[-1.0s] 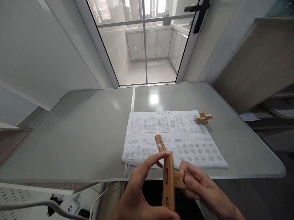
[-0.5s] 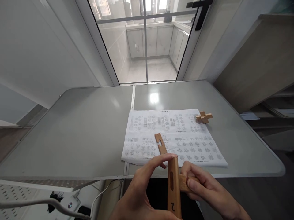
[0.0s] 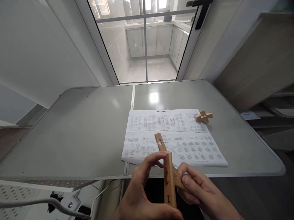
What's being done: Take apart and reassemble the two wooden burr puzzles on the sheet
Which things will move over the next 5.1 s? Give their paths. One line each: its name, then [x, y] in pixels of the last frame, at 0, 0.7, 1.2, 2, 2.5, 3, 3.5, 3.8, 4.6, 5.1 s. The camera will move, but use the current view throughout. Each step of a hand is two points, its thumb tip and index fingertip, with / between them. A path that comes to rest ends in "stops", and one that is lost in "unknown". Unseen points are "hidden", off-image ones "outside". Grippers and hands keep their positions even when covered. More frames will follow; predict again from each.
slotted wooden puzzle piece marked 2: [169, 181] [164, 181] [167, 185] [165, 187] [155, 164] [140, 149] [140, 151] [141, 151] [140, 159] [142, 178]
notched wooden puzzle piece with black mark: [179, 180] [175, 181] [173, 183] [169, 185] [155, 167] [144, 154] [142, 159] [143, 159] [143, 172] [143, 182]
wooden puzzle piece with C-shaped notch: [161, 143] [161, 143] [161, 143] [161, 143] [161, 143] [160, 142] [158, 139] [170, 145] [151, 159] [146, 168]
left hand: outside/[164, 158] outside/[159, 157] outside/[160, 159] outside/[158, 160] [148, 160]/[158, 151] [137, 143]/[146, 142] [135, 146]/[144, 149] [136, 146]/[144, 149] [139, 150]/[146, 163] [140, 154]/[142, 167]
right hand: [180, 175]/[180, 185] [178, 170]/[167, 176] [174, 172]/[172, 189] [168, 170]/[155, 176] [159, 161]/[156, 173] [162, 148]/[162, 143] [163, 144]/[163, 148] [171, 133]/[167, 139] [152, 153]/[146, 157] [146, 162]/[141, 164]

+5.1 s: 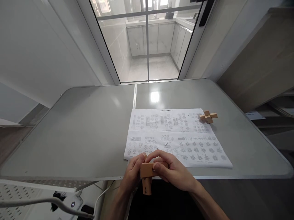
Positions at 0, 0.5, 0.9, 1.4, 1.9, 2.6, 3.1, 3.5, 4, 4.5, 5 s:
slotted wooden puzzle piece marked 2: [146, 179] [146, 180] [146, 183] [144, 170] [143, 176] [191, 154] [222, 129] [219, 129] [214, 128] stops
notched wooden puzzle piece with black mark: [147, 183] [147, 185] [145, 187] [143, 179] [142, 182] [190, 157] [221, 131] [218, 132] [215, 130] stops
wooden puzzle piece with C-shaped notch: [152, 170] [151, 170] [148, 174] [142, 167] [140, 177] [190, 154] [223, 130] [220, 129] [217, 128] stops
left hand: [144, 155]/[145, 168] [144, 156]/[146, 168] [145, 157]/[146, 170] [141, 153]/[145, 164] [140, 156]/[143, 164] [135, 142]/[138, 145] [138, 146]/[139, 148] stops
right hand: [151, 164]/[145, 166] [153, 162]/[148, 164] [150, 163]/[147, 165] [152, 163]/[151, 162] [151, 172]/[155, 172] [201, 152]/[198, 153] [225, 129]/[223, 131] [219, 133]/[220, 130] [189, 143]/[186, 146] stops

